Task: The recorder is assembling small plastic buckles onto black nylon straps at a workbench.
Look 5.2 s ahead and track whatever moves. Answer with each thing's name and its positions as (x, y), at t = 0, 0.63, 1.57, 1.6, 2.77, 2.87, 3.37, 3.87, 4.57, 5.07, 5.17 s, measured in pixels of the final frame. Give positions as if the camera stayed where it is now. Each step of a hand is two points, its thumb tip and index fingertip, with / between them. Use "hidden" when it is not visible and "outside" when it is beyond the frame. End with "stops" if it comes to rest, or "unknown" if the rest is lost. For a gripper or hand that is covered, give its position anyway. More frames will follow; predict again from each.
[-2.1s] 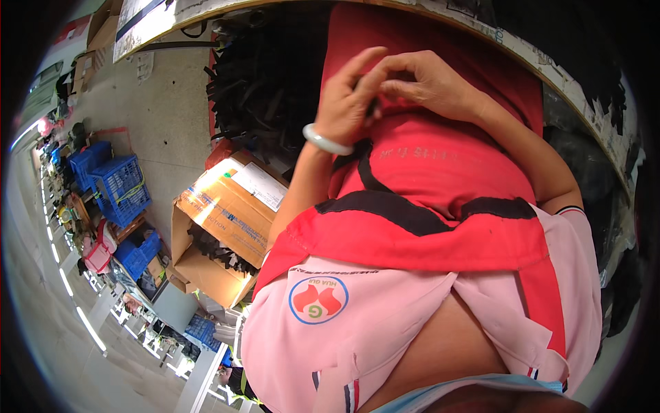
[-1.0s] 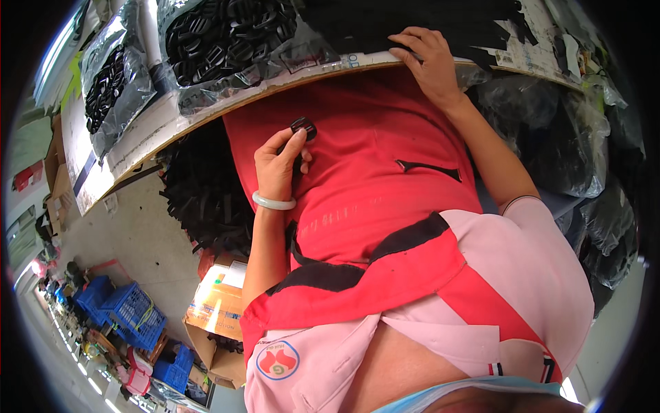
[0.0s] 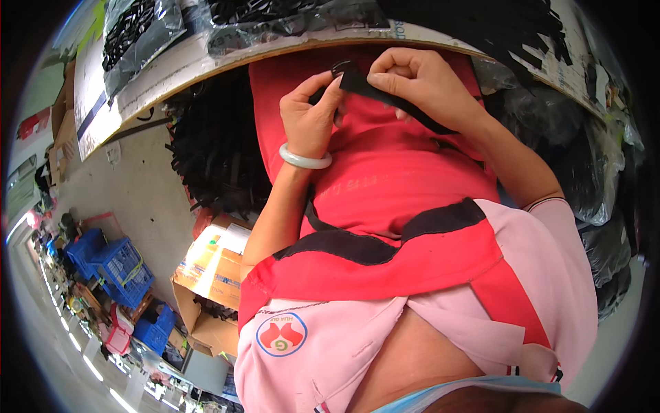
black plastic buckle: (341, 69) (339, 73) (338, 86) (335, 84) hidden hidden hidden hidden hidden hidden hidden
black nylon strap: (397, 101) (388, 104) (342, 101) (339, 100) hidden hidden hidden hidden hidden hidden hidden
black plastic buckle: hidden hidden hidden hidden (304, 81) (305, 74) (307, 91) (315, 90) (315, 89) (316, 81) (318, 80)
black nylon strap: hidden hidden hidden hidden hidden (381, 91) (367, 100) (357, 96) (352, 101) (331, 92) (325, 94)
left hand: (342, 79)/(345, 76) (337, 84)/(336, 79) (324, 92)/(329, 87) (322, 96)/(329, 93) (299, 85)/(308, 80) (302, 80)/(311, 68) (300, 97)/(311, 77) (309, 88)/(321, 80) (311, 91)/(320, 90) (314, 87)/(316, 79) (312, 91)/(312, 82)
right hand: (376, 82)/(372, 81) (351, 64)/(343, 68) (343, 72)/(347, 81) (341, 72)/(344, 81) outside (355, 58)/(351, 55) (332, 87)/(333, 102) (330, 80)/(332, 97) (328, 89)/(318, 76) (327, 78)/(324, 71) (327, 74)/(324, 75)

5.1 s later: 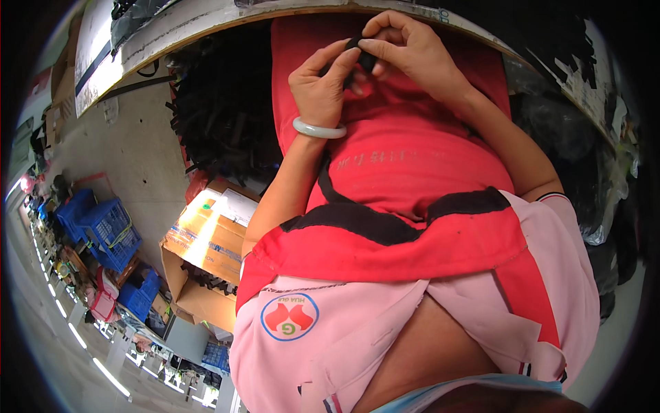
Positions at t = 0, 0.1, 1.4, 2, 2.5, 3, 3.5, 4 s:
black plastic buckle: hidden hidden (354, 62) (344, 60) (333, 62) (332, 68) (342, 63) (341, 44)
black nylon strap: hidden hidden (435, 85) (421, 76) (409, 81) (401, 84) (387, 75) (365, 45)
left hand: (352, 52)/(354, 45) (347, 56)/(348, 47) (344, 53)/(351, 50) (339, 59)/(347, 55) (325, 65)/(340, 47) (326, 67)/(344, 49) (345, 63)/(354, 52) (341, 52)/(348, 45)
right hand: (367, 46)/(363, 39) (367, 42)/(361, 43) (411, 59)/(404, 55) (386, 52)/(378, 59) (376, 62)/(373, 74) (367, 60)/(365, 75) (361, 50)/(352, 52) (378, 51)/(388, 54)

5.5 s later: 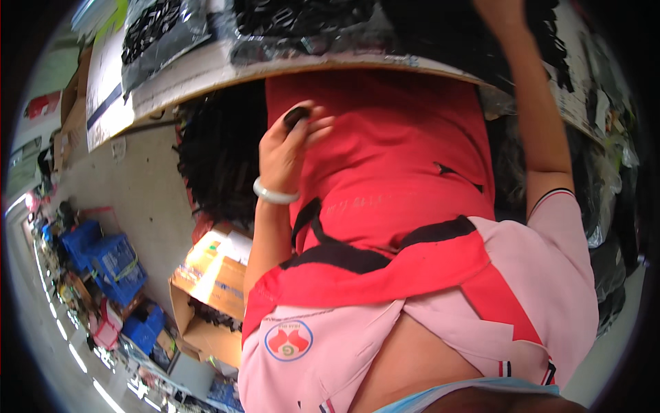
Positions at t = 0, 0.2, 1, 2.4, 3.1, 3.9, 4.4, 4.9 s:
black plastic buckle: (297, 116) (317, 107) hidden (325, 83) (333, 95) (337, 91) (339, 89) (221, 172)
black nylon strap: hidden hidden (417, 100) (398, 111) (388, 113) (378, 119) (354, 107) (259, 136)
left hand: (300, 124)/(307, 108) (321, 110)/(332, 103) (320, 110)/(321, 103) (317, 90)/(319, 81) (343, 103)/(347, 97) (329, 98)/(338, 88) (336, 99)/(332, 88) (220, 176)/(217, 165)
right hand: outside outside (387, 75)/(382, 73) (384, 96)/(381, 96) (371, 97)/(372, 107) (350, 95)/(346, 89) (352, 97)/(363, 107) (398, 73)/(395, 76)

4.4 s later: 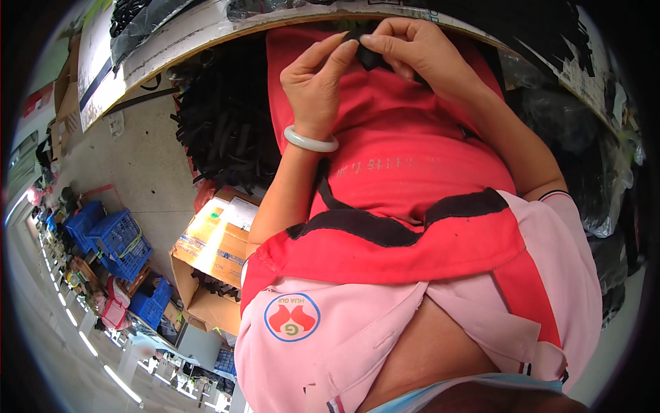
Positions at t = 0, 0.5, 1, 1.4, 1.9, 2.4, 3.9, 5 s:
black plastic buckle: (354, 37) (217, 129) hidden hidden hidden hidden hidden hidden
black nylon strap: (371, 57) (261, 88) hidden hidden hidden hidden hidden hidden
black plastic buckle: hidden hidden hidden hidden hidden hidden (368, 6) (388, 48)
handful of black plastic buckles: hidden hidden hidden hidden hidden hidden (349, 39) (365, 87)
left hand: (350, 48)/(346, 35) (216, 134)/(212, 122) (275, 80)/(261, 67) (286, 67)/(274, 52) (296, 60)/(289, 45) outside outside (376, 54)/(384, 64)
right hand: (369, 45)/(381, 58) (419, 28)/(415, 31) (490, 59)/(490, 53) (471, 61)/(476, 57) (497, 63)/(496, 62) (493, 65)/(491, 66) (383, 5)/(377, 9) (453, 12)/outside

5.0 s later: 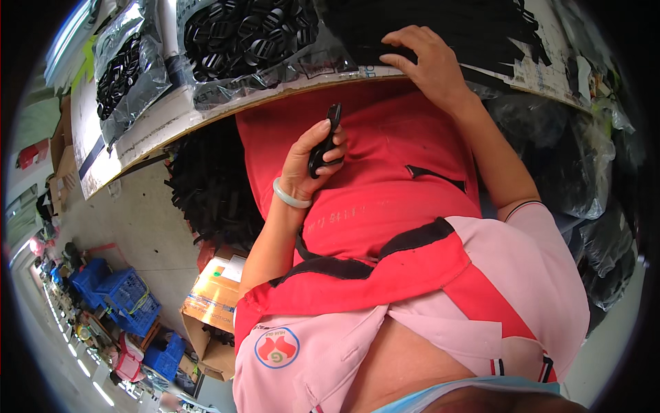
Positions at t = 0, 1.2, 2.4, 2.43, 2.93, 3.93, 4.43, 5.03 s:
black plastic buckle: (334, 115) (324, 101) (327, 105) (326, 106) (325, 109) hidden hidden hidden
black nylon strap: (397, 54) (379, 128) (357, 137) (354, 135) (341, 126) hidden hidden hidden
handful of black plastic buckles: (320, 157) (305, 132) (313, 151) (314, 151) (301, 138) (265, 183) (277, 168) (283, 165)
left hand: (324, 124)/(333, 131) (328, 115)/(326, 112) (318, 115)/(328, 108) (320, 116)/(329, 110) (322, 120)/(321, 109) (246, 158)/(255, 150) (258, 144)/(265, 139) (267, 138)/(277, 134)
right hand: (389, 60)/(388, 45) (361, 102)/(362, 112) (338, 119)/(333, 109) (338, 124)/(335, 110) (336, 107)/(347, 119) (293, 171)/(287, 166) (296, 154)/(290, 146) (301, 164)/(294, 153)

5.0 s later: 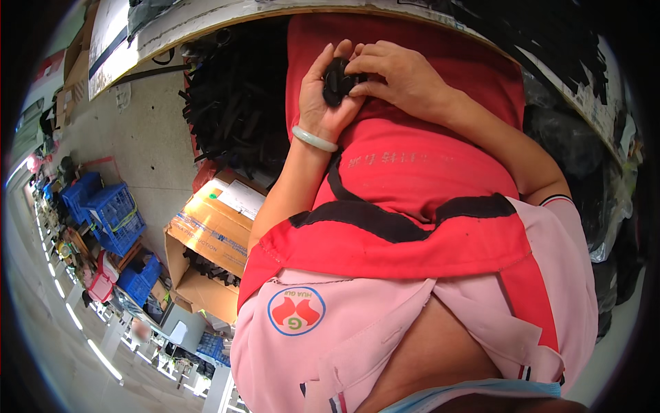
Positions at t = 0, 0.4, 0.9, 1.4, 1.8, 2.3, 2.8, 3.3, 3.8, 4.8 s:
handful of black plastic buckles: (337, 82) (348, 82) (373, 86) (384, 79) (369, 62) (362, 61) (371, 75) (350, 72) (264, 128) (356, 101)
black plastic buckle: hidden (373, 68) (401, 64) (408, 41) (398, 38) (398, 48) (388, 35) (390, 57) hidden hidden
black nylon strap: hidden hidden (470, 18) (459, 92) (445, 85) (441, 78) (412, 55) (392, 75) hidden hidden
left hand: (327, 49)/(342, 46) (354, 47)/(364, 58) (392, 59)/(394, 70) (399, 46)/(407, 55) (399, 54)/(399, 38) (387, 57)/(390, 45) (385, 39)/(385, 32) (380, 60)/(382, 53) (289, 117)/(267, 82) (378, 73)/(381, 65)
right hand: (360, 86)/(355, 72) (381, 61)/(372, 55) (469, 15)/(472, 9) (434, 54)/(429, 58) (420, 37)/(413, 53) (415, 37)/(404, 43) (415, 44)/(413, 39) (400, 49)/(399, 63) (338, 94)/(328, 84) (409, 68)/(403, 73)

